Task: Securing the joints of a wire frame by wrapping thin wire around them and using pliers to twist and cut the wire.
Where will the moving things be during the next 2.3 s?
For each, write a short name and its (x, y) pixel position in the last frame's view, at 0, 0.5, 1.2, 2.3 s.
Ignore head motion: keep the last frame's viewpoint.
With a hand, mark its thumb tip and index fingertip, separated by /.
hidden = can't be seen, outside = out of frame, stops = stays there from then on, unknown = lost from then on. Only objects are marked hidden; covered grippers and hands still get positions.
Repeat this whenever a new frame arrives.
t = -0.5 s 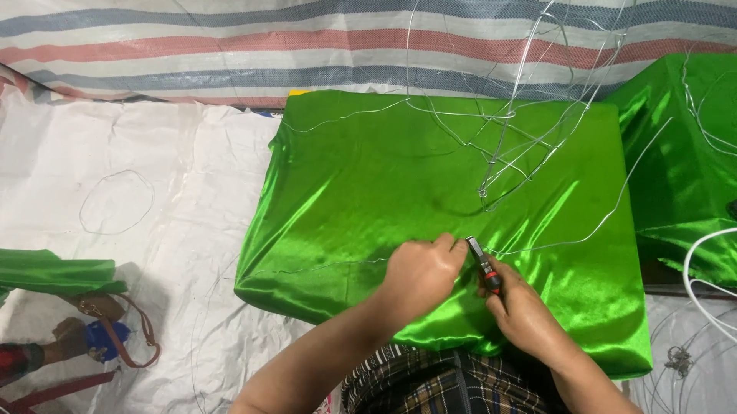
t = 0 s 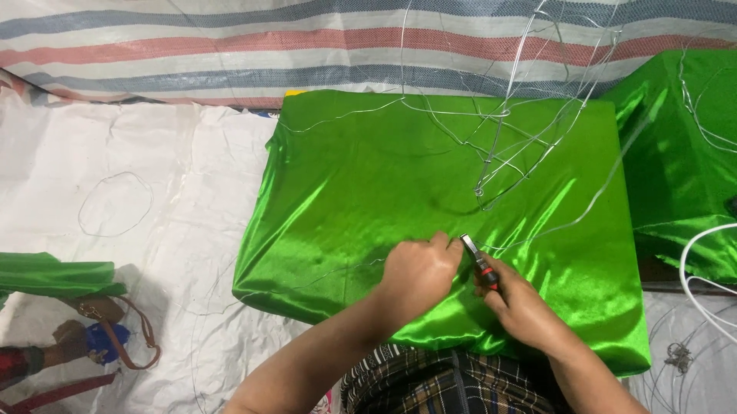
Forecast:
red and black pliers: (484, 268) (509, 280) (488, 287) (467, 271)
long bent silver wire: (487, 251) (477, 240) (483, 249) (452, 231)
left hand: (449, 251)/(453, 247) (440, 256)/(466, 249) (447, 268)/(459, 267) (439, 258)/(446, 273)
right hand: (484, 295)/(484, 256) (513, 306)/(497, 263) (486, 309)/(465, 281) (474, 298)/(455, 266)

